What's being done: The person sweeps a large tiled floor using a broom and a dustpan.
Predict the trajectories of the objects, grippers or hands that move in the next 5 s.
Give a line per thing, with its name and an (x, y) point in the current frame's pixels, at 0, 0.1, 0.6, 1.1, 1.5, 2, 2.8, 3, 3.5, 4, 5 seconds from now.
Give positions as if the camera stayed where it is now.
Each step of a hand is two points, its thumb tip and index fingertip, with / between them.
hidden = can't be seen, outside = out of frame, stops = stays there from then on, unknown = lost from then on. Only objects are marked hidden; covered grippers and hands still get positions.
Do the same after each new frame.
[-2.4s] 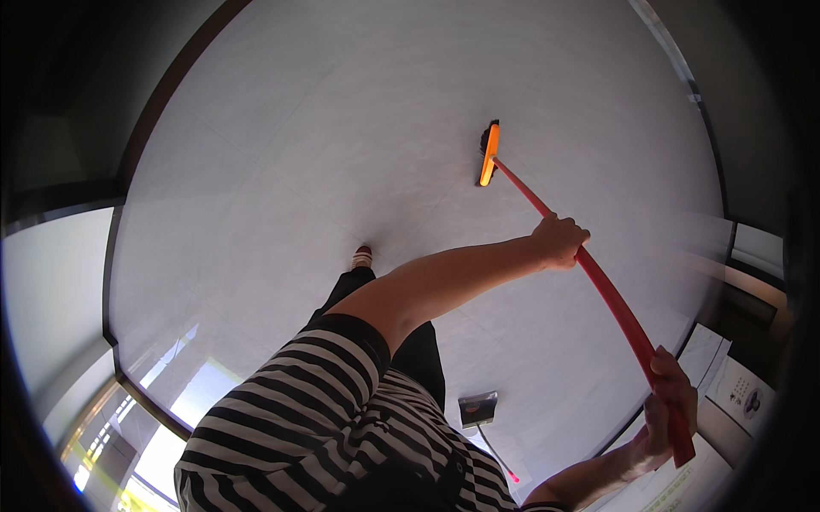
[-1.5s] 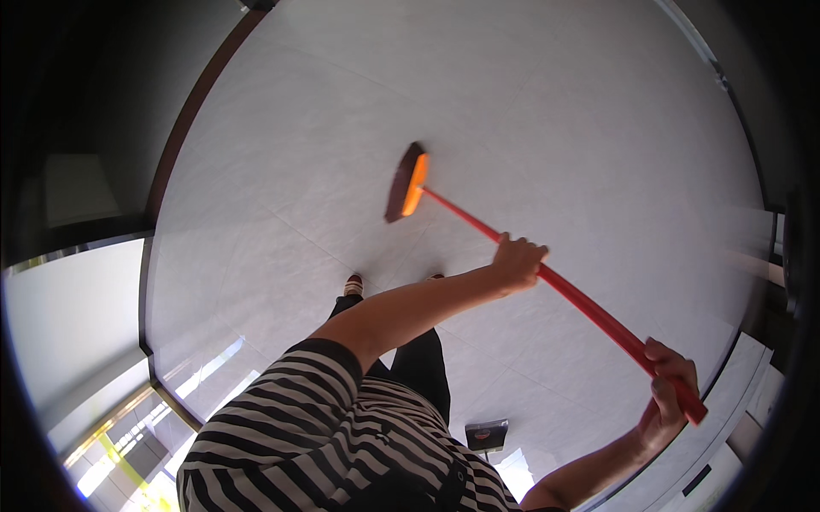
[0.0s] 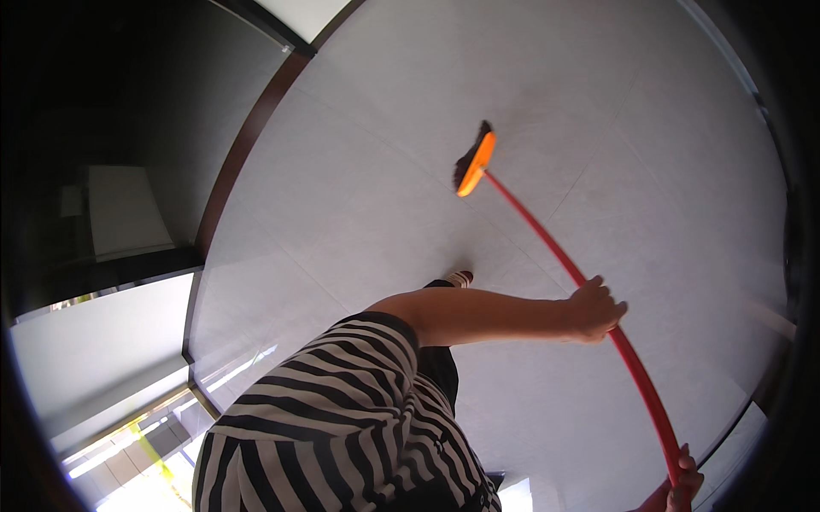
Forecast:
red-handled broom with orange head: (564, 260) (503, 281) (596, 376) (606, 482) (444, 453) (411, 444) (664, 442) (594, 451) (551, 444) (682, 438) (658, 452)
left hand: (603, 326)/(612, 310) (536, 328)/(549, 316) (582, 383)/(592, 380) (637, 496)/(632, 478) (484, 493)/(482, 487) (444, 497)/(444, 497) unknown
right hand: (677, 490)/(679, 479) (634, 462)/(638, 451) outside (464, 472)/(465, 456) (433, 434)/(434, 422) (399, 415)/(400, 409) (652, 364)/(651, 358) (563, 412)/(562, 405) (524, 412)/(524, 410) (685, 369)/(685, 368) (644, 405)/(644, 401)

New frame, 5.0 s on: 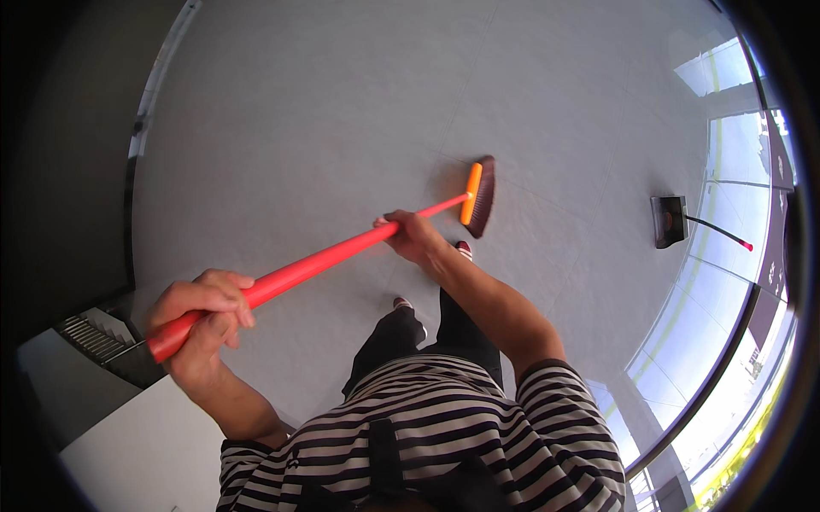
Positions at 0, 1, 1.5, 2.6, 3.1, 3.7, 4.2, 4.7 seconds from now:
red-handled broom with orange head: (382, 233) (556, 226) (323, 73) (551, 35) outside (608, 51) outside outside
left hand: (242, 313)/(246, 306) (511, 199)/(514, 190) (194, 99)/(204, 71) outside unknown
right hand: (391, 215)/(388, 218) (565, 230)/(563, 231) (318, 101)/(319, 104) (534, 75)/(531, 78) outside (614, 96)/(612, 99) outside outside

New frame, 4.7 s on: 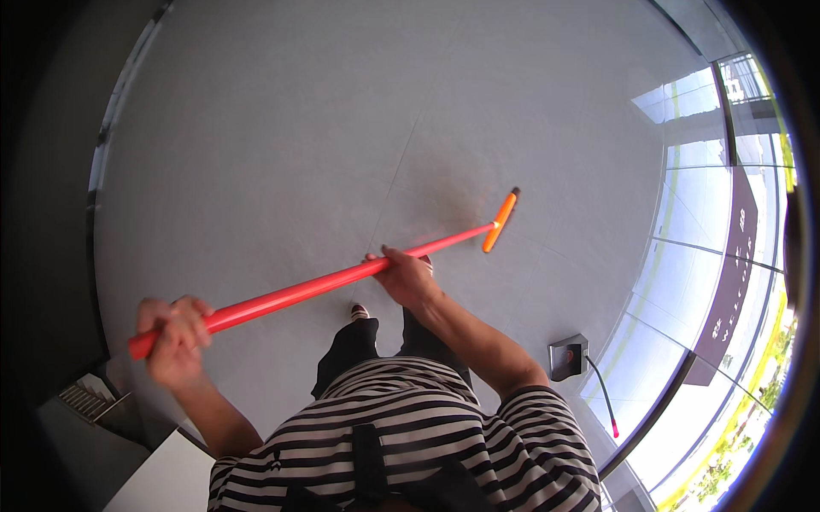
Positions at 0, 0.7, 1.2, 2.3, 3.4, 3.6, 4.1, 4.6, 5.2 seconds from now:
red-handled broom with orange head: (374, 266) (422, 183) (323, 90) outside (517, 41) outside outside (568, 51) outside
left hand: (174, 337)/(180, 315) (314, 192)/(323, 177) (38, 279)/(40, 263) outside outside outside outside outside unknown
right hand: (388, 250)/(382, 254) (415, 180)/(413, 184) (298, 129)/(297, 136) (356, 26)/(356, 29) (510, 71)/(508, 75) (409, 10)/(409, 13) outside (567, 90)/(565, 94) outside

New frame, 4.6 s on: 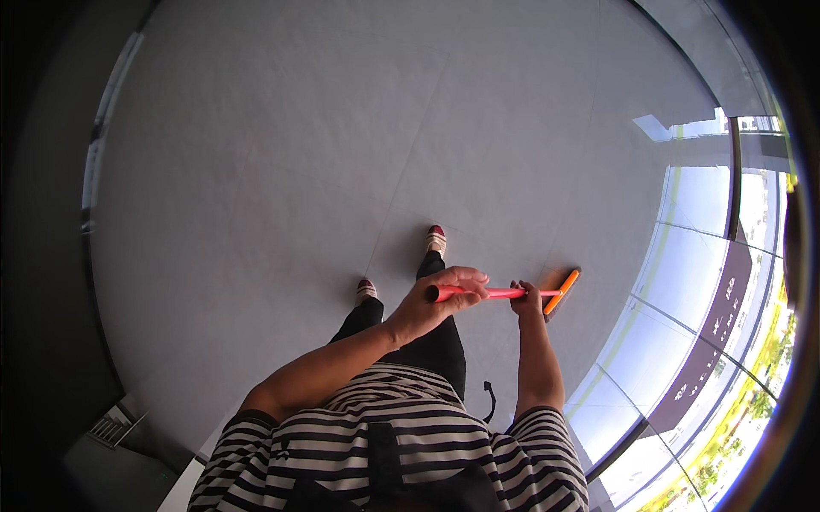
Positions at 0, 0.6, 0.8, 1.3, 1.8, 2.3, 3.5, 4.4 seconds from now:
red-handled broom with orange head: (512, 293) (305, 138) (390, 169) (563, 277) (482, 122) (402, 88) outside (475, 26)
left hand: (470, 297)/(477, 283) outside/(181, 488) (76, 443)/(99, 435) (552, 259)/(554, 250) (395, 91)/(409, 82) unknown
right hand: (518, 279)/(516, 281) (262, 182)/(263, 186) (337, 186)/(332, 195) (559, 276)/(554, 279) (447, 126)/(448, 130) (339, 124)/(335, 131) (416, 8)/(414, 13) (463, 78)/(464, 80)

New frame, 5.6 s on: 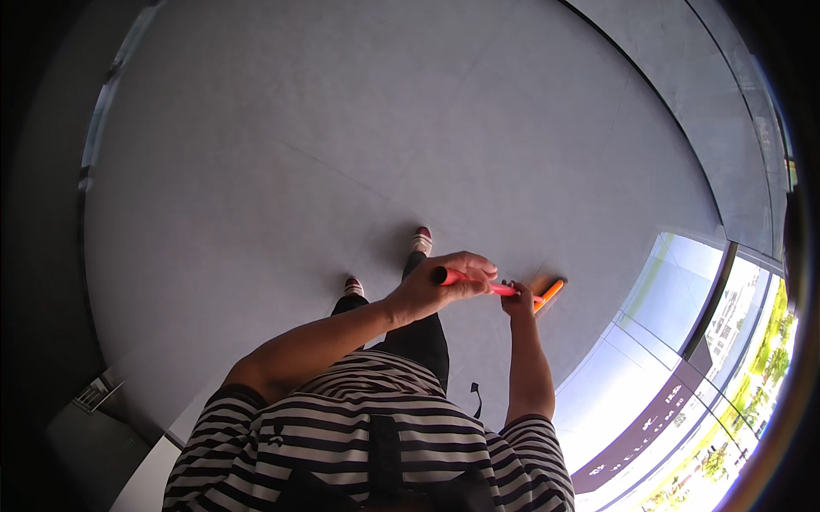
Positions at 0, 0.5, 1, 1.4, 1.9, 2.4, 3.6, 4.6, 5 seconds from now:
red-handled broom with orange head: (505, 291) (282, 162) (453, 218) (548, 275) (366, 80) (374, 44) outside outside outside
left hand: (477, 287)/(484, 274) (118, 339)/(127, 297) (246, 206)/(259, 180) (550, 264)/(550, 253) (226, 66)/(245, 43) (113, 55)/(137, 38) unknown
right hand: (511, 282)/(509, 282) (273, 160)/(275, 162) (451, 214)/(443, 216) (550, 274)/(544, 274) (373, 94)/(370, 101) (384, 74)/(381, 78) outside (534, 16)/(527, 19) outside

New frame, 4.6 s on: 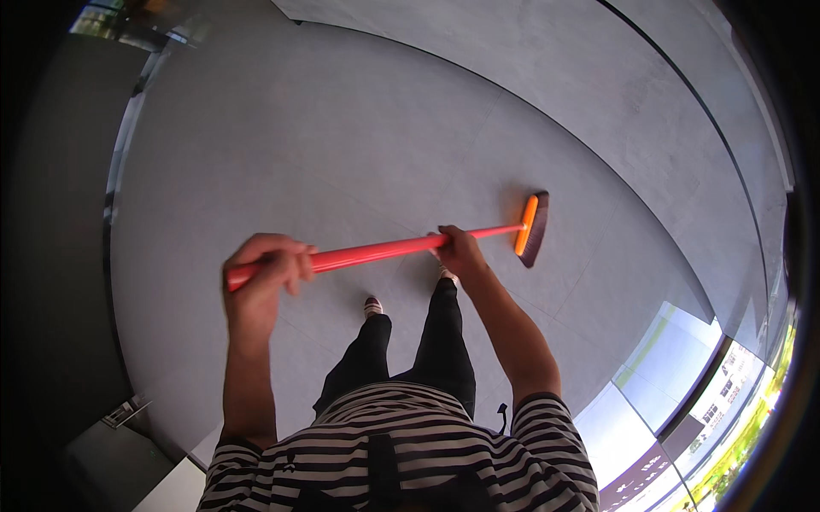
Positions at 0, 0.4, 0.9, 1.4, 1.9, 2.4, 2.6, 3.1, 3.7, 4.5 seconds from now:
red-handled broom with orange head: (433, 241) (283, 204) (563, 270) (449, 157) (293, 283) (420, 263) (246, 262) (164, 251) (427, 134) (170, 133)
left hand: (292, 262)/(305, 252) (101, 447)/(125, 441) (515, 263)/(522, 253) (321, 209)/(333, 191) (145, 475)/(152, 472) (300, 288)/(306, 274) (155, 321)/(148, 312) (102, 392)/(108, 397) (320, 71)/(333, 66) (49, 277)/(56, 277)
right hand: (444, 230)/(438, 232) (266, 219)/(264, 224) (570, 263)/(569, 264) (441, 154)/(440, 158) (329, 264)/(325, 269) (469, 246)/(468, 246) (313, 241)/(313, 242) (212, 235)/(211, 239) (480, 141)/(479, 141) (179, 157)/(180, 166)

